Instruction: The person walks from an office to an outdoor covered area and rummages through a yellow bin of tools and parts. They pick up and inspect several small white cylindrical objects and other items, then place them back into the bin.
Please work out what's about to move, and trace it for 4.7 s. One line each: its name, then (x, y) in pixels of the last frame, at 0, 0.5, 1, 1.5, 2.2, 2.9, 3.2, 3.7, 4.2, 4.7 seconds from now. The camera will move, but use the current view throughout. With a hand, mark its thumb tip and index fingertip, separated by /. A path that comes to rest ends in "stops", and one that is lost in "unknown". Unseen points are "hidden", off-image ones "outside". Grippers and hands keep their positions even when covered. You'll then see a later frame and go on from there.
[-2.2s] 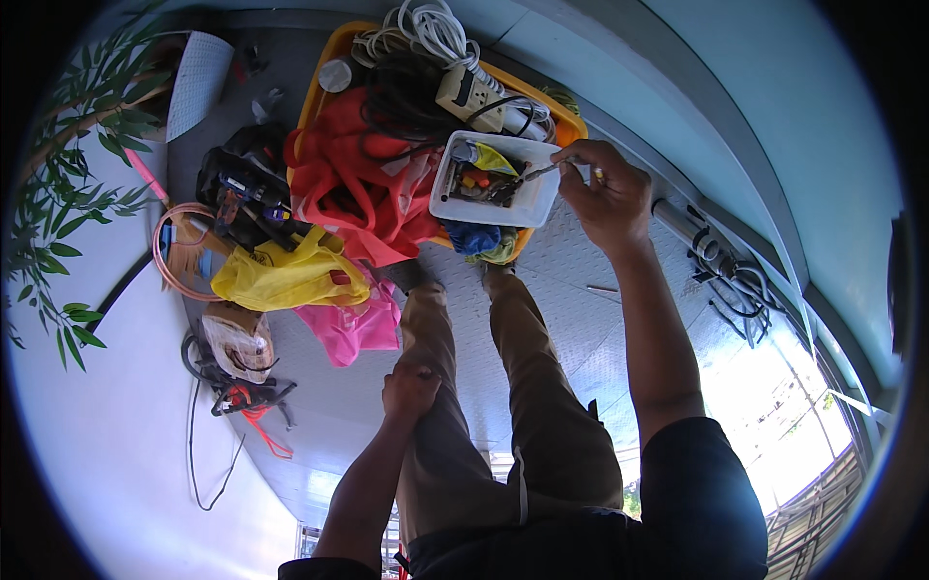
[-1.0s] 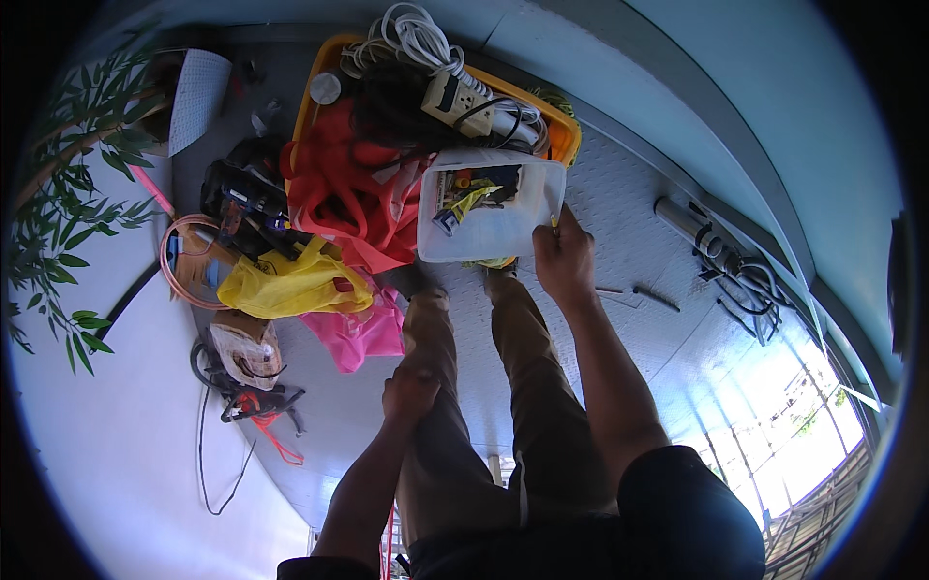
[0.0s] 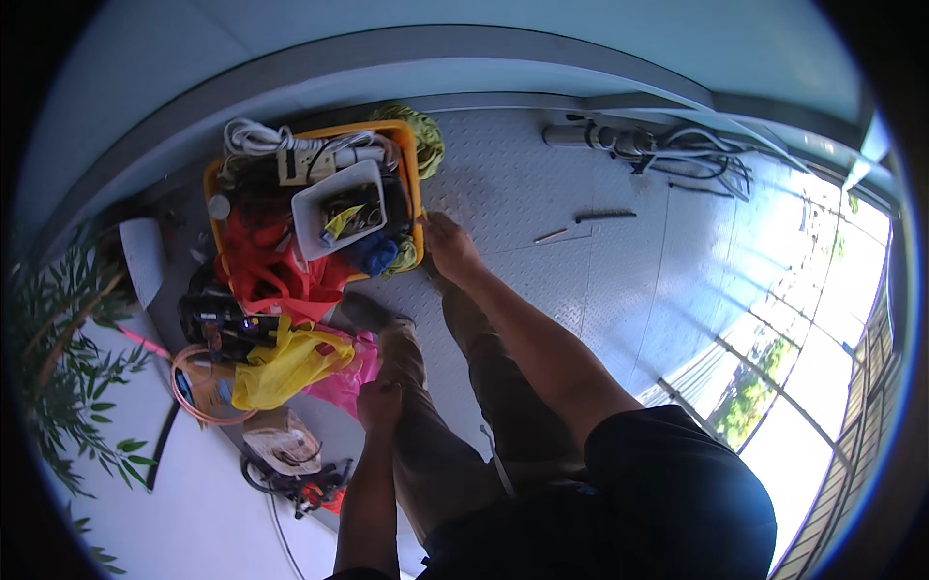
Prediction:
long thin metal drill bit: hidden (546, 412) (591, 462) (618, 457) (654, 452) (665, 463) (672, 480) (658, 535) (645, 533) (661, 545)
left hand: (399, 386)/(391, 383) (477, 415)/(469, 405) (577, 465)/(575, 452) (629, 449)/(623, 438) (670, 458)/(664, 449) (677, 457)/(674, 451) (692, 458)/(687, 455) (752, 514)/(743, 519) (762, 518)/(758, 525) (678, 505)/(677, 505)
right hand: (420, 226)/(425, 222) (566, 396)/(559, 385) (610, 467)/(600, 459) (615, 471)/(604, 467) (645, 456)/(635, 450) (662, 472)/(655, 466) (667, 486)/(665, 481) (659, 527)/(656, 525) (646, 526)/(646, 523) (661, 538)/(661, 535)

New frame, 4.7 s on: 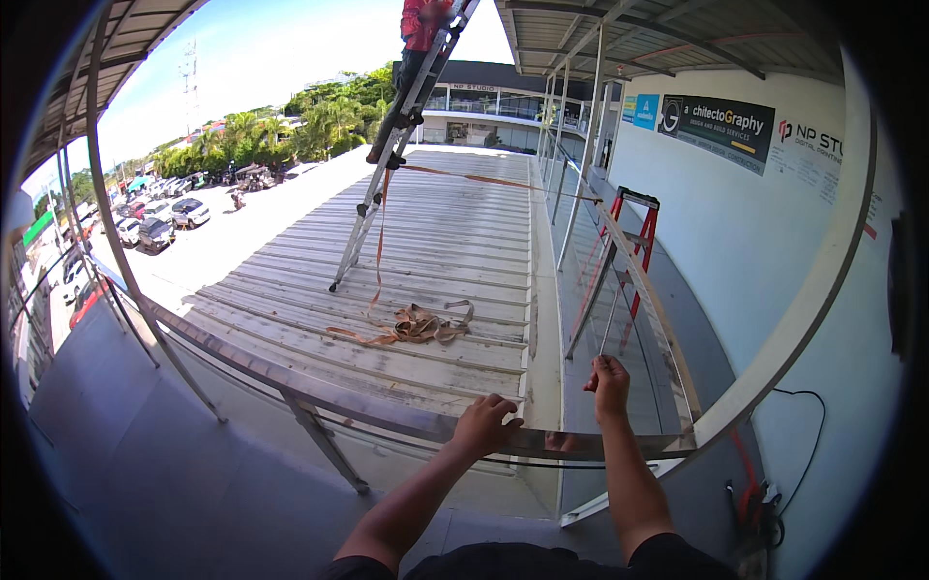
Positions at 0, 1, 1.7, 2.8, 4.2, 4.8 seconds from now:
long thin metal drill bit: (608, 328) (697, 127) (673, 134) (656, 509) (626, 152) (545, 94)
left hand: (521, 422)/(514, 408) (524, 425)/(502, 429) (524, 426)/(503, 427) (502, 423)/(493, 424) (630, 166)/(626, 169) (543, 102)/(546, 107)
right hand: (599, 353)/(594, 363) (682, 175)/(667, 187) (653, 181)/(646, 192) (663, 531)/(655, 533) (733, 441)/(730, 447) (699, 325)/(699, 332)

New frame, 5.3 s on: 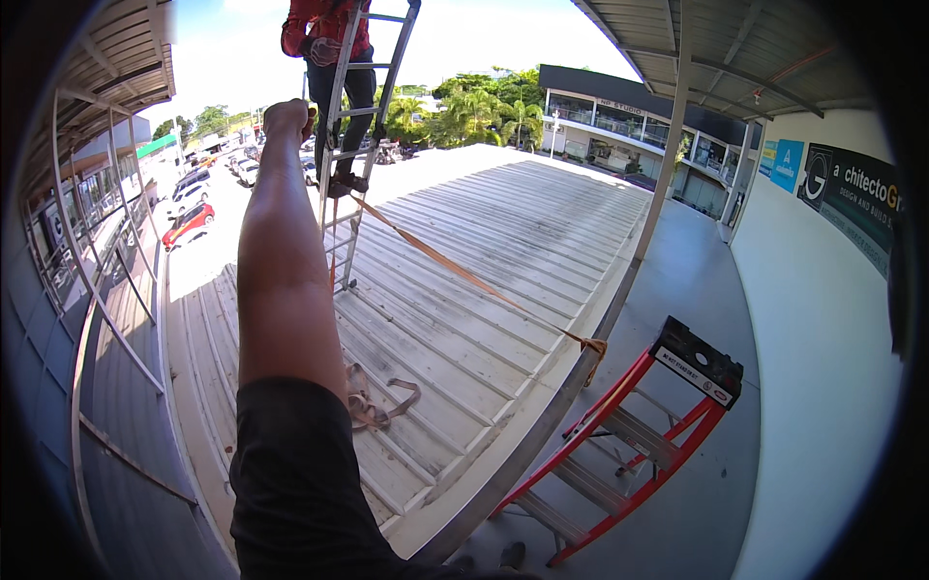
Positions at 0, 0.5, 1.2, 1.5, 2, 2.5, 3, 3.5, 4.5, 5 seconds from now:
left hand: (303, 103)/(310, 108) (296, 104)/(302, 108) (528, 301)/(523, 313) (557, 533)/(550, 529) outside unknown
right hand: (649, 572)/(645, 576) outside (604, 434)/(615, 413) outside/(595, 579) outside unknown

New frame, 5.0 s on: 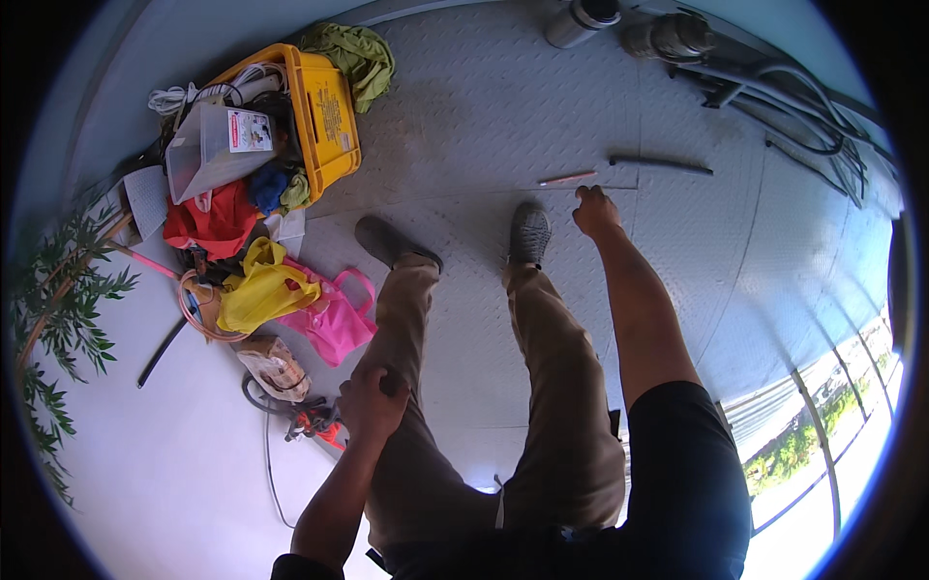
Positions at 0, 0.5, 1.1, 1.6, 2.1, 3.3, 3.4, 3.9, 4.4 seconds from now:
white plastic tub of small parts: (218, 148) (218, 148) (235, 135) (354, 132) (502, 94) (352, 108) stops
black extension cord bundle with power strip: (174, 140) (174, 140) (174, 140) (174, 140) (174, 140) (188, 138) (188, 137) (179, 136) (323, 112)
short pinkish stick: (568, 178) (503, 160) hidden hidden hidden hidden hidden hidden hidden
left hand: (403, 394)/(382, 375) (403, 387)/(388, 373) (401, 362)/(385, 350) (398, 360)/(390, 349) (316, 235)/(293, 205) (314, 163)/(292, 148) (313, 163)/(292, 149) (312, 163)/(293, 148) (305, 162)/(284, 149)
right hand: (582, 210)/(580, 195) (500, 169)/(502, 160) (255, 87)/(243, 57) (390, 113)/(399, 99) (544, 95)/(547, 98) (265, 113)/(247, 61) (255, 122)/(234, 65) (245, 119)/(228, 70) (545, 212)/(584, 117)

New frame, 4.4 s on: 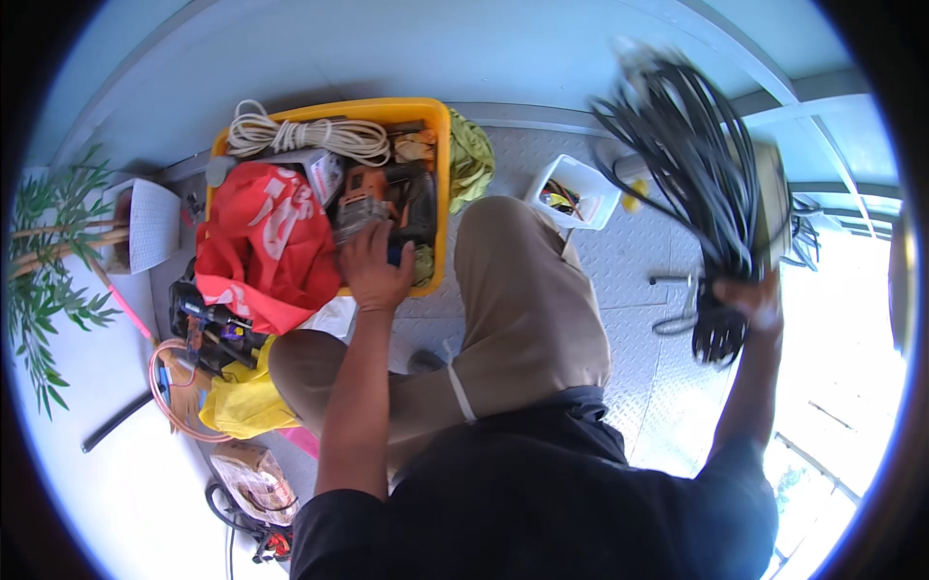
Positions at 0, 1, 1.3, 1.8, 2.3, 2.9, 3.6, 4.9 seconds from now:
red tote bag with white print: (267, 244) (179, 365) (271, 435) (326, 416) (307, 404) (281, 386) stops
clear plastic tub of chisels: (308, 173) (308, 173) (300, 179) (520, 107) (539, 139) (529, 142) stops
orange and gray rotary hammer drill: (372, 200) (372, 200) (372, 200) (372, 200) (363, 200) (259, 182) (243, 193) (243, 193)
blue rag: (398, 254) (398, 254) (398, 254) (398, 254) (398, 254) (220, 236) (210, 260) (210, 260)
left hand: (407, 244)/(388, 221) (130, 426)/(124, 411) (243, 476)/(231, 469) (347, 426)/(322, 414) (414, 247)/(414, 192) (193, 197)/(173, 185) (328, 248)/(320, 247) (324, 251)/(323, 253)
right hand: (714, 295)/(724, 233) (553, 134)/(548, 114) (308, 180)/(340, 181) (571, 41)/(572, 49) (565, 131)/(569, 131) (576, 132)/(576, 124) (439, 247)/(426, 230) (346, 211)/(344, 204)

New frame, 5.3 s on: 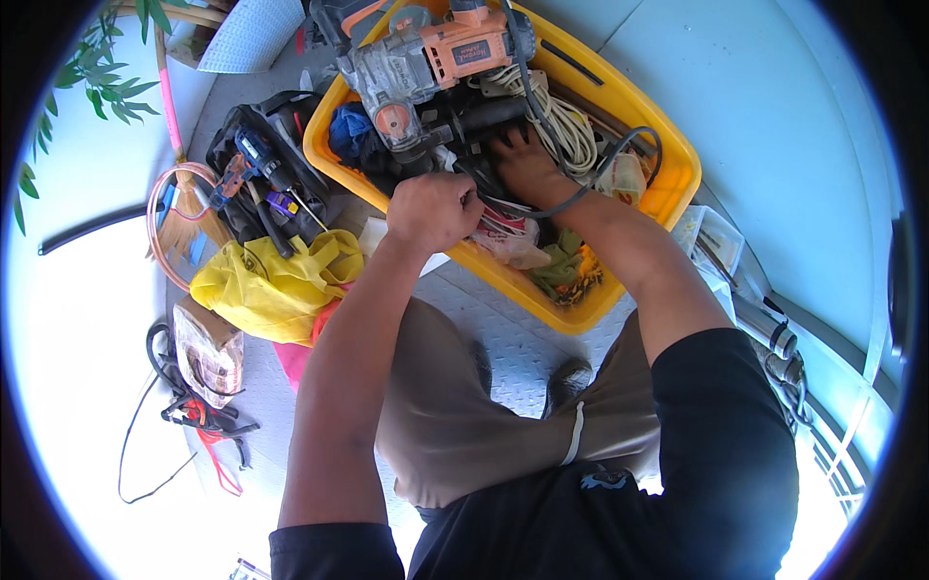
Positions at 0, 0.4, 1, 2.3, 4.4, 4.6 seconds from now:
small white cylindrical parts: hidden hidden hidden hidden (602, 219) (530, 407)
left hand: (472, 197)/(466, 197) (473, 196)/(463, 199) (470, 196)/(466, 195) (470, 194)/(465, 190) (518, 315)/(508, 296) (510, 439)/(516, 412)
right hand: (504, 170)/(499, 161) (501, 169)/(495, 159) (499, 169)/(495, 157) (486, 169)/(486, 165) (593, 206)/(592, 209) (537, 403)/(535, 384)

